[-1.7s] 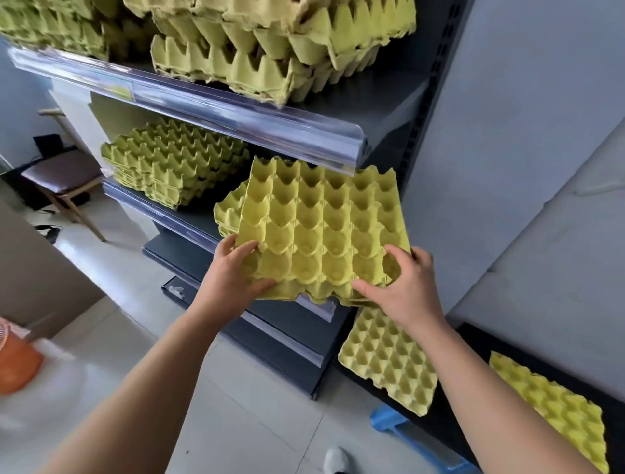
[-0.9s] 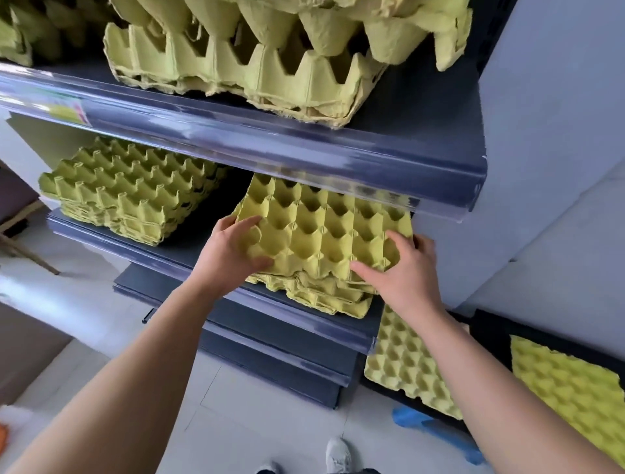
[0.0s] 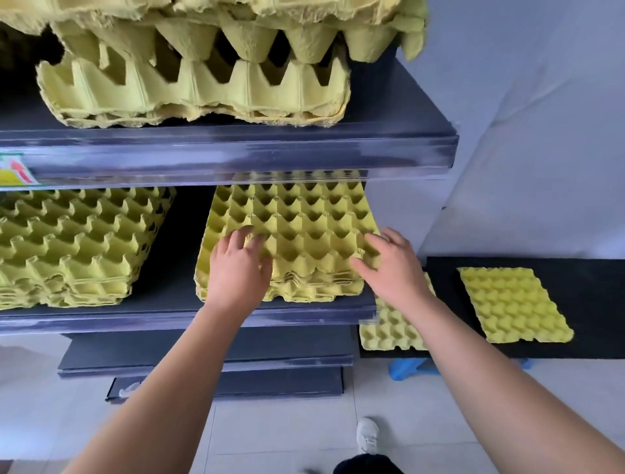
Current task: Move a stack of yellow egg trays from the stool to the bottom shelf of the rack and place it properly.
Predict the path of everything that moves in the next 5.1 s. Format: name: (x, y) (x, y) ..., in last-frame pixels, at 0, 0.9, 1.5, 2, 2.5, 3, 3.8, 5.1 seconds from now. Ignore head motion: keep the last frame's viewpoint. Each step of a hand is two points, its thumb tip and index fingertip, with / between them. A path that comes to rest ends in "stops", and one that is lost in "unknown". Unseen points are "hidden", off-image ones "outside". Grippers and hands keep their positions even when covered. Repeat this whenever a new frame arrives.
yellow egg tray stack: (291, 230) (394, 204) (394, 204) (394, 204) (394, 204) (394, 204) (394, 204) hidden
bright yellow egg tray stack: (513, 304) (513, 304) (513, 304) (509, 299) (520, 291) (533, 255) (397, 239) (289, 227)
left hand: (267, 259)/(260, 237) (551, 312)/(543, 296) (527, 310)/(516, 297) (508, 336)/(491, 312) (521, 326)/(499, 300) (560, 304)/(524, 273) (426, 327)/(370, 284) (238, 260)/(216, 226)
right hand: (352, 258)/(365, 233) outside (575, 315)/(577, 301) (543, 333)/(546, 313) (561, 321)/(559, 297) (606, 286)/(593, 251) (494, 289)/(488, 234) (317, 254)/(340, 217)

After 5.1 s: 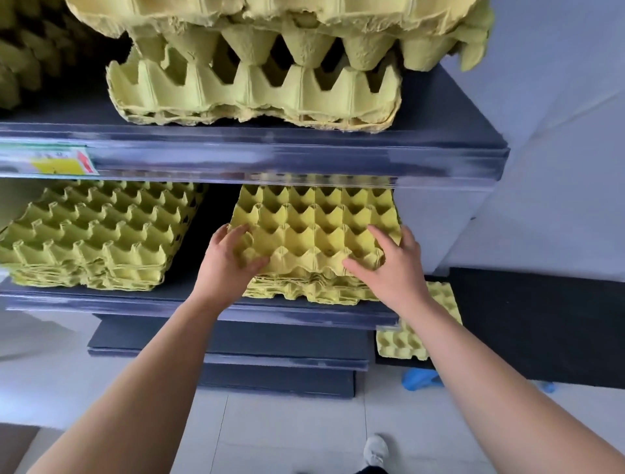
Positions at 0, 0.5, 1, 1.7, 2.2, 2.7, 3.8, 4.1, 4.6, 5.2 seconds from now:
pale yellow egg tray stack: (410, 330) (410, 330) (410, 330) (410, 330) (415, 317) (417, 318) (492, 245) (426, 230) (326, 222) (325, 225)
left hand: (266, 257)/(247, 223) (255, 258)/(243, 228) (373, 289)/(371, 273) (456, 325)/(447, 308) (408, 350)/(394, 324) (406, 345)/(392, 317) (514, 318)/(458, 269) (439, 301)/(382, 251) (296, 258)/(253, 218) (288, 257)/(254, 228)
right hand: (345, 258)/(369, 222) (344, 258)/(364, 228) (437, 294)/(447, 272) (515, 327)/(513, 310) (456, 348)/(459, 326) (452, 350)/(458, 326) (607, 322)/(614, 267) (523, 298)/(537, 240) (368, 256)/(400, 215) (360, 253)/(394, 218)

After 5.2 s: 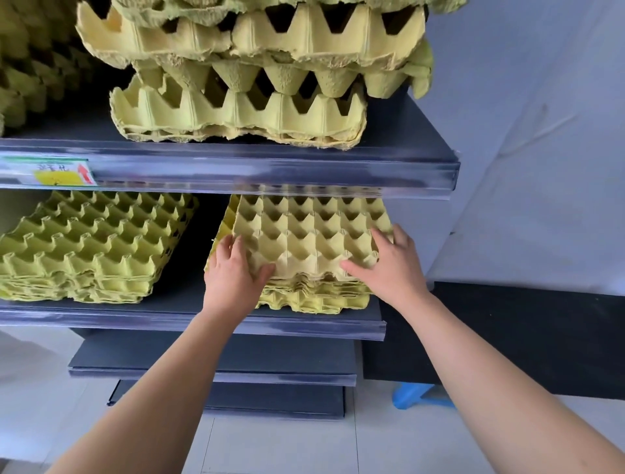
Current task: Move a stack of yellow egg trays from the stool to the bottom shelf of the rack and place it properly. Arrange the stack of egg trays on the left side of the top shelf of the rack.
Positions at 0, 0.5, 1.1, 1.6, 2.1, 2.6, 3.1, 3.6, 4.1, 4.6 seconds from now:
tall stack of yellow-green and tan egg trays: (35, 64) (35, 64) (35, 64) (35, 64) outside outside outside outside outside outside
left hand: (273, 265)/(242, 238) (243, 267)/(232, 246) outside outside outside outside outside outside outside outside
right hand: (341, 259)/(372, 228) (305, 263)/(307, 231) outside outside outside outside outside outside outside outside

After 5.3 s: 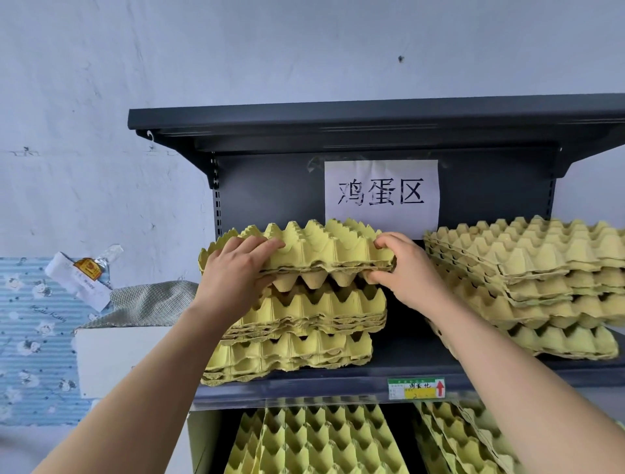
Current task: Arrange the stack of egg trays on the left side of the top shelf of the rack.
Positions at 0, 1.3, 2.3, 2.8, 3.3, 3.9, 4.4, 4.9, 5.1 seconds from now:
tall stack of yellow-green and tan egg trays: (305, 279) (290, 275) (297, 280) (318, 279) (308, 280) (291, 280) (283, 292) (293, 294) (296, 293)
left hand: (276, 276)/(280, 241) (229, 264)/(205, 222) (336, 284)/(312, 240) (349, 290)/(315, 249) (255, 270)/(260, 236) (235, 263)/(242, 253) (238, 291)/(239, 272) (262, 311)/(253, 287) (260, 309)/(250, 293)
right hand: (368, 271)/(372, 241) (359, 258)/(371, 228) (349, 272)/(344, 240) (365, 262)/(357, 248) (328, 256)/(329, 240) (314, 254)/(313, 238) (309, 283)/(302, 256) (333, 298)/(337, 269) (338, 301)/(341, 268)

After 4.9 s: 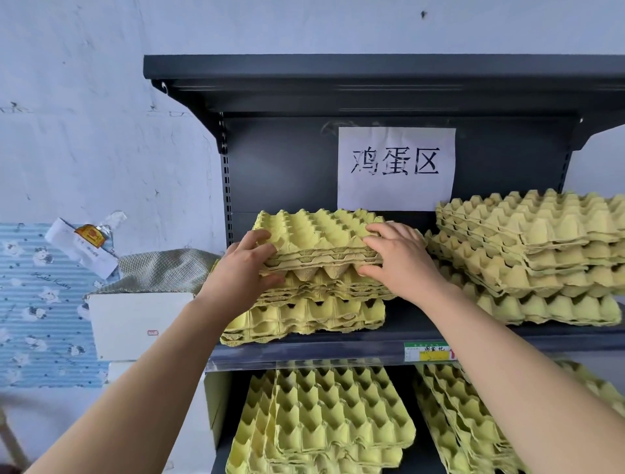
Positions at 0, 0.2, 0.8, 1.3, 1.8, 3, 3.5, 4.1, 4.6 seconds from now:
tall stack of yellow-green and tan egg trays: (314, 261) (317, 261) (298, 257) (300, 257) (306, 249) (314, 248) (327, 254) (319, 262) (318, 264)
left hand: (285, 277)/(274, 253) (282, 275)/(271, 259) (255, 269)/(245, 257) (259, 268)/(250, 249) (273, 272)/(254, 209) (304, 243)/(310, 193) (297, 262)/(292, 198) (310, 279)/(299, 229) (298, 304)/(288, 228)
right hand: (355, 265)/(358, 237) (360, 269)/(362, 236) (338, 260)/(337, 231) (341, 258)/(343, 230) (356, 255)/(358, 214) (372, 249)/(352, 186) (376, 259)/(378, 208) (380, 274)/(379, 232) (372, 297)/(378, 236)

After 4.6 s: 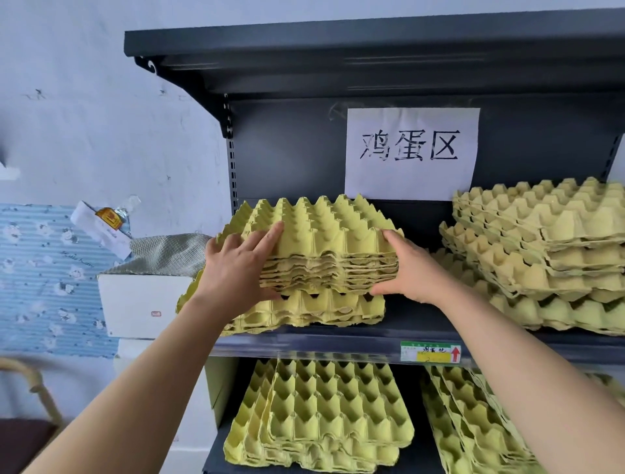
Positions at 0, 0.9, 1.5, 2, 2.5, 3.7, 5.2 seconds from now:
tall stack of yellow-green and tan egg trays: (311, 254) (289, 262) (294, 267) (288, 268) (289, 268) (267, 245) (292, 257)
left hand: (288, 294)/(278, 215) (264, 315)/(251, 231) (251, 317)/(255, 238) (242, 299)/(214, 240) (240, 296)/(211, 236) (210, 275)/(192, 225) (246, 292)/(217, 238)
right hand: (367, 291)/(379, 226) (343, 304)/(356, 239) (342, 309)/(359, 254) (331, 310)/(358, 245) (331, 309)/(359, 245) (314, 278)/(343, 217) (336, 296)/(364, 236)

